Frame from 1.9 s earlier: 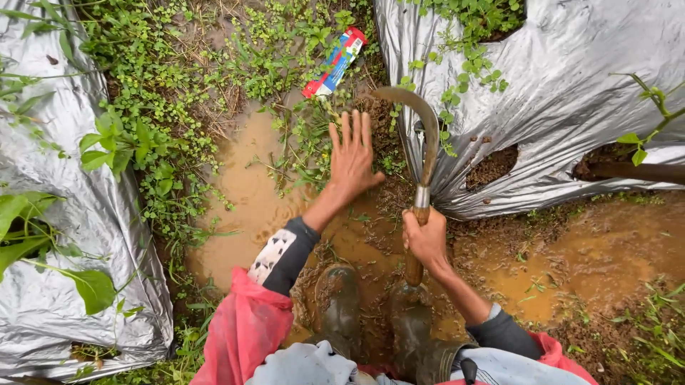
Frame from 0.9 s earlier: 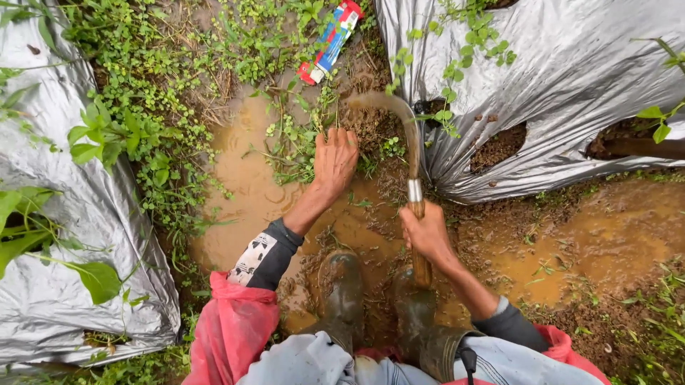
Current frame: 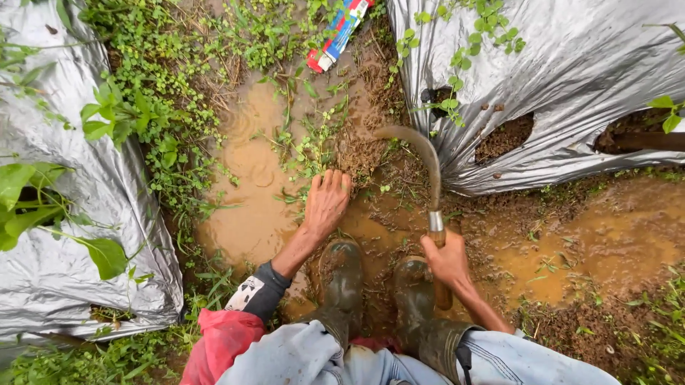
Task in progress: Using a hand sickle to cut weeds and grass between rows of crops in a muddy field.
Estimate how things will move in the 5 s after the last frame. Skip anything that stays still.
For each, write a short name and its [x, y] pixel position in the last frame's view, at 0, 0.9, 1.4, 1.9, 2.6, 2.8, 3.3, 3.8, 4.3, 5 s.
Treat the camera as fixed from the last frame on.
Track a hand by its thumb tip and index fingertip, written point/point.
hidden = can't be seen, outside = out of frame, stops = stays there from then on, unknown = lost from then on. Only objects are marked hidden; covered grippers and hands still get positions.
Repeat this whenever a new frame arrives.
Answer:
hand sickle with wooden handle: [435, 211] [419, 180] [393, 170] [380, 207] [399, 150] [367, 187] [361, 192] [369, 167] [334, 190] [330, 195]
muddy clump of weeds and grass: [323, 155] [306, 139] [300, 152] [296, 154] [291, 144] [268, 135] [273, 148] [294, 156] [281, 154] [229, 124]
left hand: [336, 190]/[342, 183] [316, 169]/[320, 156] [319, 196]/[322, 174] [317, 186]/[324, 161] [308, 175]/[314, 156] [282, 166]/[280, 146] [291, 174]/[278, 119] [294, 163]/[292, 153] [286, 160]/[276, 138] [210, 135]/[213, 106]
right hand: [427, 240]/[426, 244] [407, 209]/[405, 215] [384, 197]/[383, 205] [384, 230]/[387, 240] [400, 182]/[394, 197] [374, 210]/[375, 229] [370, 216]/[373, 234] [372, 192]/[369, 210] [346, 211]/[350, 228] [340, 219]/[349, 239]

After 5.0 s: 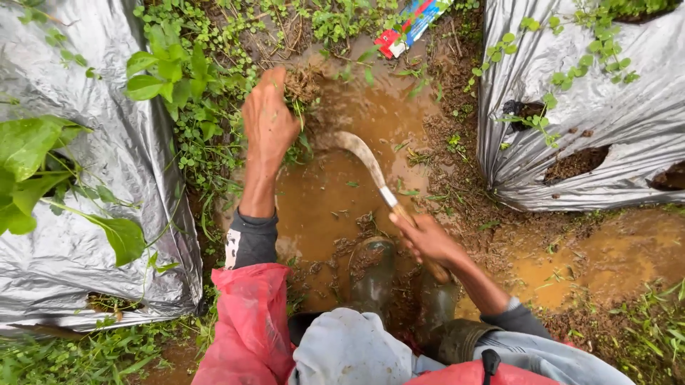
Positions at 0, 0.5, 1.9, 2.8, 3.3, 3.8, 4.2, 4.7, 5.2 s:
hand sickle with wooden handle: [386, 192] [441, 112] [413, 121] [355, 167] [375, 90] [353, 178] [323, 189] [348, 147] [320, 122]
muddy clump of weeds and grass: [298, 102] [236, 150] [374, 45] [296, 158] [263, 218] [239, 207] [160, 297] [204, 272] [204, 272]
broad-leaved green weed plant: [167, 73] [167, 73] [167, 73] [167, 73] [167, 73] [167, 73] [167, 73] [167, 73] [218, 93]
left hand: [272, 110]/[282, 78] [328, 144]/[327, 109] [346, 71]/[348, 45] [262, 178]/[248, 151] [279, 210]/[262, 185] [274, 196]/[275, 172] [250, 239]/[238, 215] [295, 225]/[243, 190] [312, 158]/[313, 141]
right hand: [396, 219]/[402, 240] [429, 145]/[421, 167] [413, 149]/[417, 173] [374, 196]/[387, 202] [374, 144]/[378, 150] [386, 216]/[389, 218] [366, 211]/[367, 211] [372, 193]/[372, 196] [342, 171]/[343, 171]

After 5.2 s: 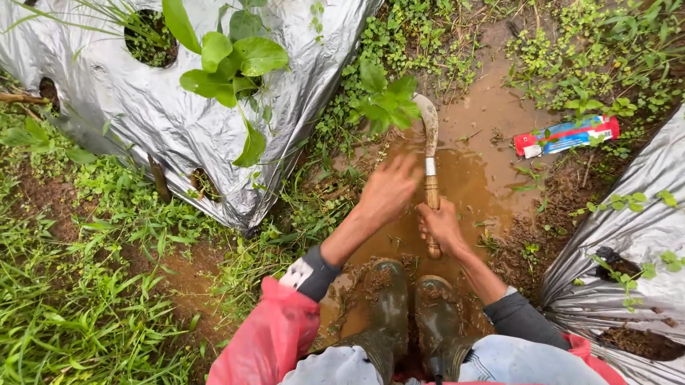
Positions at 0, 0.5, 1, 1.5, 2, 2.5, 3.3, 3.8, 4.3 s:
hand sickle with wooden handle: [430, 163] [435, 162] [444, 161] [452, 166] [437, 141] [434, 154] [412, 178] [421, 160] [397, 177]
broad-leaved green weed plant: [385, 99] [328, 129] [322, 159] [306, 184] [301, 208] stops
left hand: [406, 183]/[416, 172] [359, 118]/[362, 111] [360, 154]/[352, 130] [341, 169]/[341, 154] [346, 198]/[342, 181] [372, 206]/[347, 192] [375, 209]/[347, 194] stops
right hand: [421, 208]/[422, 209] [433, 207]/[434, 214] [437, 209]/[441, 212] [438, 212]/[438, 215] [424, 184]/[425, 190] [426, 198]/[428, 202] [412, 223]/[412, 223] [407, 205]/[408, 208] [402, 223]/[405, 225]

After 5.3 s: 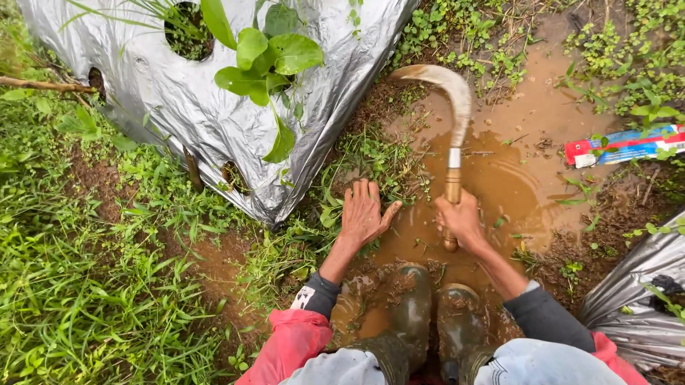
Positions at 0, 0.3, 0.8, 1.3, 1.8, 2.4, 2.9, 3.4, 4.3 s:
hand sickle with wooden handle: [455, 151] [453, 172] [432, 168] [435, 188] [463, 157] [457, 151] [439, 152] [456, 187] [449, 221]
muddy clump of weeds and grass: [383, 167] [383, 167] [383, 167] [383, 167] [383, 167] [383, 167] [383, 167] [379, 173] [354, 187]
left hand: [399, 206]/[373, 194] [396, 163]/[359, 131] [363, 153]/[368, 145] [362, 178]/[374, 172] [369, 133]/[359, 124] [374, 143]/[361, 140] [363, 124]/[363, 133] [387, 197]/[384, 186] [366, 202]/[389, 173]
right hand: [439, 200]/[441, 202] [444, 225]/[445, 224] [432, 218]/[433, 218] [437, 236]/[438, 236] [454, 210]/[455, 213] [454, 204]/[455, 205] [443, 203]/[446, 204] [458, 232]/[460, 237] [471, 269]/[472, 268]

